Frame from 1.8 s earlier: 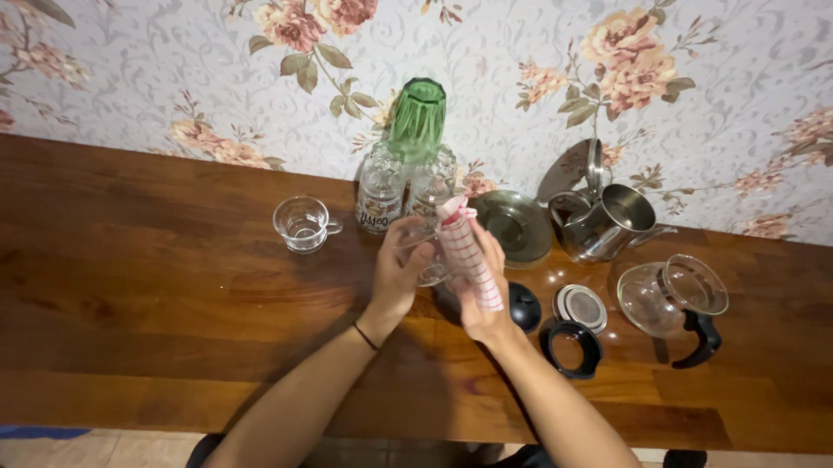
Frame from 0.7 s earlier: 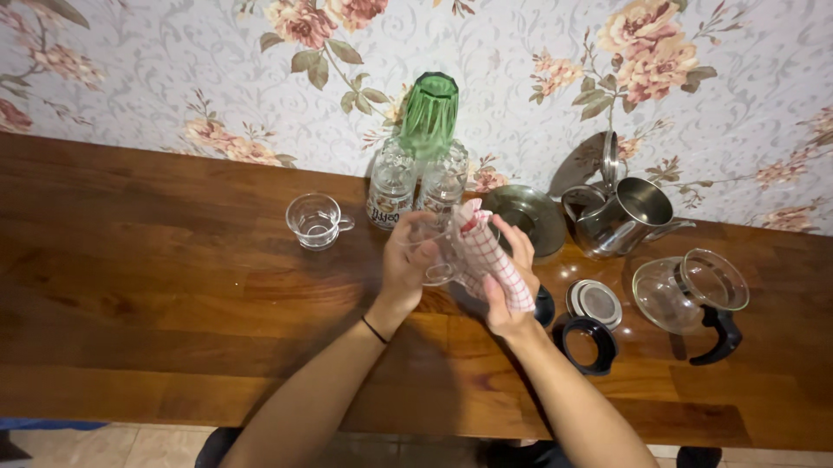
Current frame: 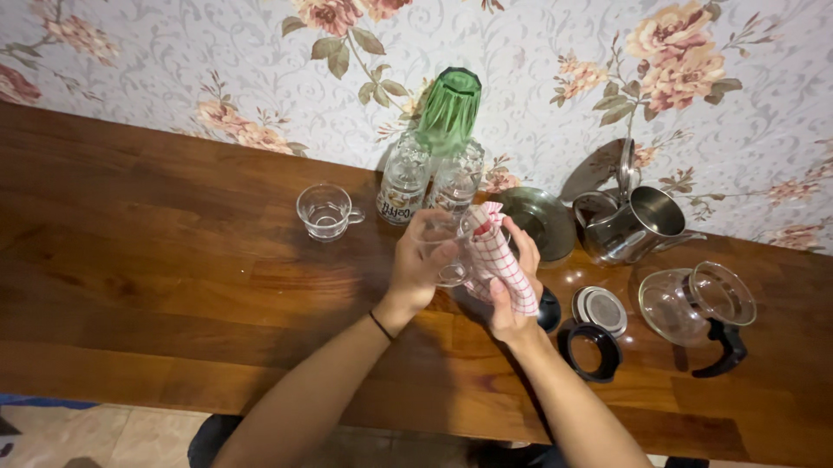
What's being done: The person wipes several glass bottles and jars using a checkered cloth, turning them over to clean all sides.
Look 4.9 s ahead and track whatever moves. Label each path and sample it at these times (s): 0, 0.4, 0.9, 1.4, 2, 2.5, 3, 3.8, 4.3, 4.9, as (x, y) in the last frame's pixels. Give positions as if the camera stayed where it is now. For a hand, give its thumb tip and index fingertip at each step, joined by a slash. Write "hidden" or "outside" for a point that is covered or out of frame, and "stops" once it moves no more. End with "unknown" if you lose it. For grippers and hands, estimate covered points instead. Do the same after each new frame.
clear glass cup with handle: (441, 252) (444, 251) (434, 246) (456, 256) (446, 261) (446, 263) (455, 265) (471, 269) (471, 261) (455, 254)
red and white checkered cloth: (501, 257) (497, 257) (478, 260) (512, 260) (517, 247) (508, 257) (516, 260) (510, 265) (513, 242) (504, 260)
left hand: (450, 246)/(448, 218) (462, 249)/(447, 215) (450, 248)/(440, 210) (483, 280)/(456, 221) (439, 279)/(456, 227) (443, 280)/(459, 229) (443, 277)/(465, 231) (487, 302)/(480, 252) (490, 301)/(469, 232) (473, 278)/(467, 226)
right hand: (492, 282)/(484, 242) (490, 278)/(485, 246) (475, 305)/(468, 246) (498, 293)/(505, 226) (538, 263)/(515, 239) (585, 282)/(506, 224) (569, 233)/(503, 213) (506, 253)/(498, 224) (523, 250)/(503, 219) (520, 251)/(498, 225)

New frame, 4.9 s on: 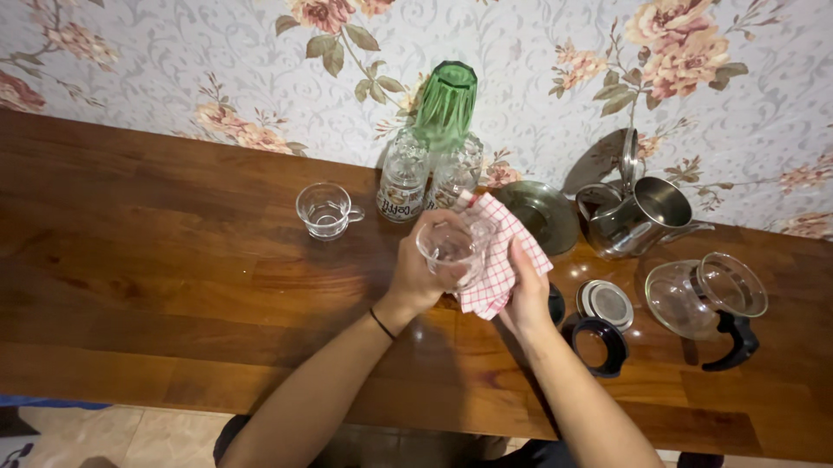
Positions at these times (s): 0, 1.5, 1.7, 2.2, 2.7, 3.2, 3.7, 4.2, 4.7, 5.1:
clear glass cup with handle: (450, 250) (469, 264) (472, 266) (463, 250) (448, 243) (452, 245) (447, 244) (445, 240) (454, 240) (460, 261)
red and white checkered cloth: (501, 255) (497, 256) (491, 276) (491, 281) (492, 256) (497, 254) (511, 247) (497, 245) (502, 247) (522, 238)
left hand: (469, 274)/(462, 221) (489, 297)/(472, 228) (497, 296)/(479, 230) (491, 288)/(467, 225) (468, 257)/(447, 208) (465, 254)/(452, 211) (467, 254)/(451, 213) (460, 247)/(445, 211) (475, 256)/(448, 211) (481, 292)/(458, 221)
right hand: (516, 246)/(495, 220) (513, 250)/(483, 227) (511, 246)/(475, 230) (515, 246)/(483, 229) (478, 297)/(490, 226) (484, 291)/(499, 225) (504, 275)/(504, 226) (498, 271)/(497, 227) (493, 275)/(490, 235) (551, 263)/(536, 232)

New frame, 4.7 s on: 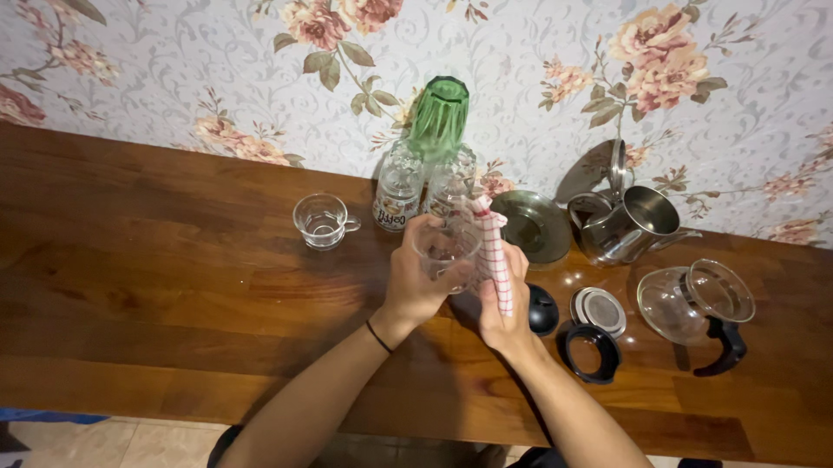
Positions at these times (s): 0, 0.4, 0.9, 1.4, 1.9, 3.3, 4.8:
clear glass cup with handle: (446, 248) (453, 269) (452, 270) (459, 257) (459, 252) (459, 263) (444, 253)
red and white checkered cloth: (493, 255) (514, 245) (510, 253) (510, 249) (508, 249) (525, 258) (466, 261)
left hand: (467, 263)/(440, 220) (473, 299)/(450, 229) (448, 289)/(466, 244) (465, 270)/(458, 209) (468, 275)/(458, 213) (479, 292)/(470, 238) (447, 271)/(446, 224)
right hand: (485, 282)/(482, 242) (543, 270)/(528, 240) (504, 267)/(509, 233) (501, 252)/(509, 237) (509, 249)/(519, 224) (560, 248)/(527, 224) (467, 295)/(452, 267)

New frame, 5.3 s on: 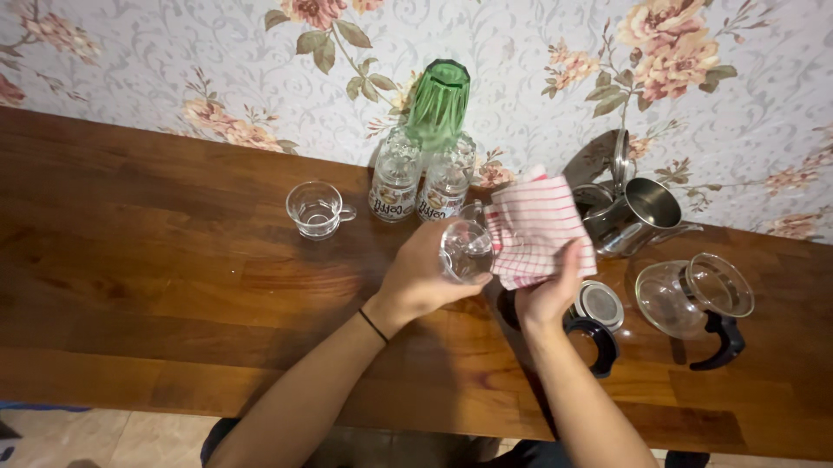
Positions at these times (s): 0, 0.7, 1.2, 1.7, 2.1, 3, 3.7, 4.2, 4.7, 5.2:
clear glass cup with handle: (466, 251) (464, 252) (462, 246) (432, 238) (431, 234) (458, 251) (457, 250) (446, 253) (461, 261) (438, 231)
red and white checkered cloth: (536, 231) (479, 251) (520, 237) (472, 246) (479, 251) (517, 245) (491, 245) (495, 245) (497, 229) (470, 254)
left hand: (486, 281)/(468, 226) (461, 277)/(458, 222) (488, 279)/(460, 213) (450, 232)/(436, 207) (445, 230)/(425, 200) (482, 266)/(466, 228) (488, 281)/(468, 214) (478, 281)/(439, 218) (487, 288)/(456, 222) (428, 231)/(438, 199)
right hand: (578, 249)/(552, 222) (472, 281)/(469, 260) (541, 262)/(533, 225) (453, 293)/(465, 235) (467, 291)/(462, 249) (504, 252)/(500, 213) (498, 268)/(490, 235) (504, 256)/(486, 230) (519, 252)/(486, 229) (445, 302)/(443, 240)

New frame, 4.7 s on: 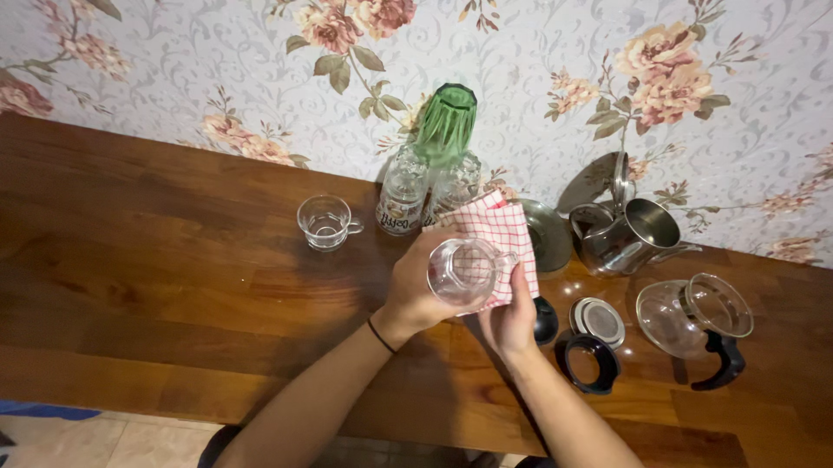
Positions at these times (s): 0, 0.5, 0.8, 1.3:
clear glass cup with handle: (463, 272) (442, 243) (457, 257) (460, 250)
red and white checkered cloth: (498, 243) (473, 265) (489, 261) (494, 264)
left hand: (489, 299)/(459, 234) (433, 242)/(442, 212) (448, 239)/(477, 227) (454, 251)/(459, 227)
right hand: (520, 265)/(488, 243) (448, 311)/(447, 251) (476, 301)/(506, 241) (481, 299)/(505, 240)

